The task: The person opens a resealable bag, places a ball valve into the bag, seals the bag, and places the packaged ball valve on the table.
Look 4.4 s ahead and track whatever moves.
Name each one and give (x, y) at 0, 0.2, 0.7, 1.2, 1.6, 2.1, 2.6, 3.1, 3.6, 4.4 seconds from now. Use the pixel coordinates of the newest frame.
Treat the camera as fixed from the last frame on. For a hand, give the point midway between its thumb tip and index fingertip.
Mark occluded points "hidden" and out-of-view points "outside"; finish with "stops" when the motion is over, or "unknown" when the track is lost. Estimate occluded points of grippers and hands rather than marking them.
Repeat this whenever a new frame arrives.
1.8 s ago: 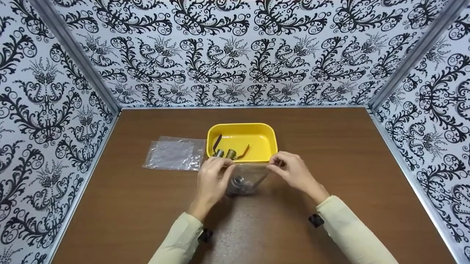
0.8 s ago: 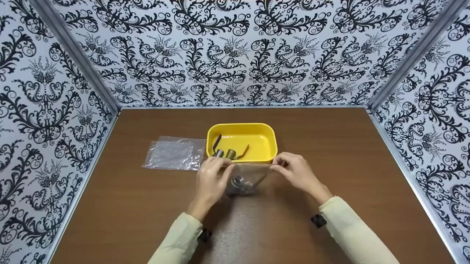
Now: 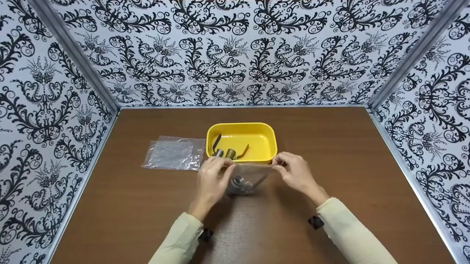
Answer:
left hand: (236, 166) (236, 167) (238, 167) (238, 167) (238, 167) (238, 167) (239, 167) (236, 165) (245, 164) (256, 165)
right hand: (275, 169) (275, 169) (275, 169) (276, 168) (276, 168) (276, 168) (275, 169) (274, 168) (264, 168) (259, 167)

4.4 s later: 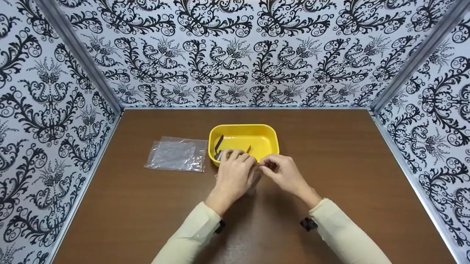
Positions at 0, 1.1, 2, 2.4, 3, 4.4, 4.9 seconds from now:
clear zip bag containing a silver ball valve: (252, 185) (246, 182) (242, 180) (242, 180) (242, 181) (263, 180) (294, 172)
left hand: (258, 166) (244, 166) (230, 166) (230, 166) (230, 166) (231, 168) (220, 171)
right hand: (261, 168) (258, 168) (265, 164) (267, 164) (262, 175) (279, 174) (308, 168)

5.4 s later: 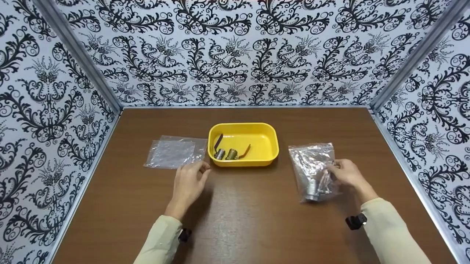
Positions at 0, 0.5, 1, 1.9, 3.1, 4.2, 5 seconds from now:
clear zip bag containing a silver ball valve: (314, 172) (331, 181) (335, 182) (339, 184) stops
clear resealable plastic bag: (181, 153) (181, 153) (181, 153) (181, 153) (181, 152) (184, 152) (209, 175)
left hand: (211, 171) (206, 171) (204, 171) (198, 174) (205, 171) (191, 161) (213, 165)
right hand: (328, 171) (345, 179) (349, 180) (354, 174) (250, 185) (240, 183) (225, 176)

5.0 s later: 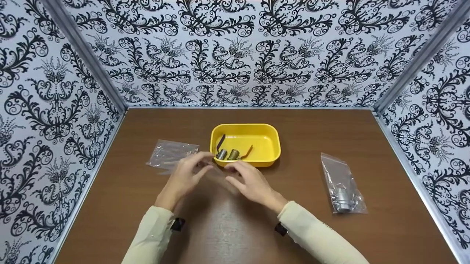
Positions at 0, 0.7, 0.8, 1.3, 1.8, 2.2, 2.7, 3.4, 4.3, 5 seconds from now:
clear resealable plastic bag: (210, 175) (225, 186) (224, 189) (226, 190) (219, 180) stops
left hand: (215, 164) (232, 165) (233, 164) (237, 163) (242, 165) (242, 165) (245, 170) (242, 168) (234, 161) (241, 174)
right hand: (227, 176) (235, 173) (235, 173) (241, 173) (242, 171) (243, 173) (244, 171) (243, 173) (246, 187) (245, 180)

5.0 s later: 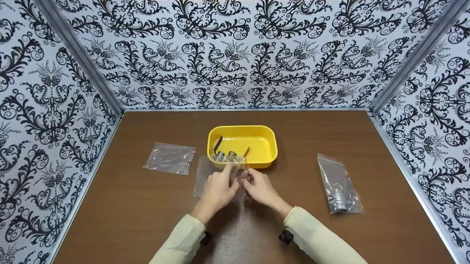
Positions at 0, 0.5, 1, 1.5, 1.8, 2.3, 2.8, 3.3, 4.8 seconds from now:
clear resealable plastic bag: (217, 179) (227, 182) (219, 183) (215, 183) stops
brass ball valve with red handle: (232, 156) (232, 156) (232, 156) (232, 156) (232, 156) (235, 159) (237, 160) (248, 150) (241, 186)
left hand: (238, 175) (230, 174) (226, 175) (226, 175) (225, 175) (229, 174) (228, 174) (228, 175) (234, 177)
right hand: (243, 182) (243, 185) (246, 167) (233, 162) (237, 158) (237, 163) (237, 164) (248, 152) (240, 189)

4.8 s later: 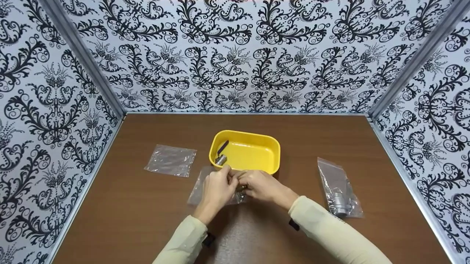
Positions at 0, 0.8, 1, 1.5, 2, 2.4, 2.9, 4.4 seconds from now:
clear resealable plastic bag: (214, 187) (211, 186) (211, 188) (207, 192) (231, 189) (236, 185) stops
brass ball valve with red handle: (242, 188) hidden hidden hidden hidden hidden hidden (221, 200)
left hand: (235, 179) (237, 180) (237, 180) (234, 179) (232, 172) (232, 169) (236, 169) (232, 166)
right hand: (241, 191) (233, 187) (236, 187) (239, 189) (233, 182) (247, 170) (252, 180) (247, 177)

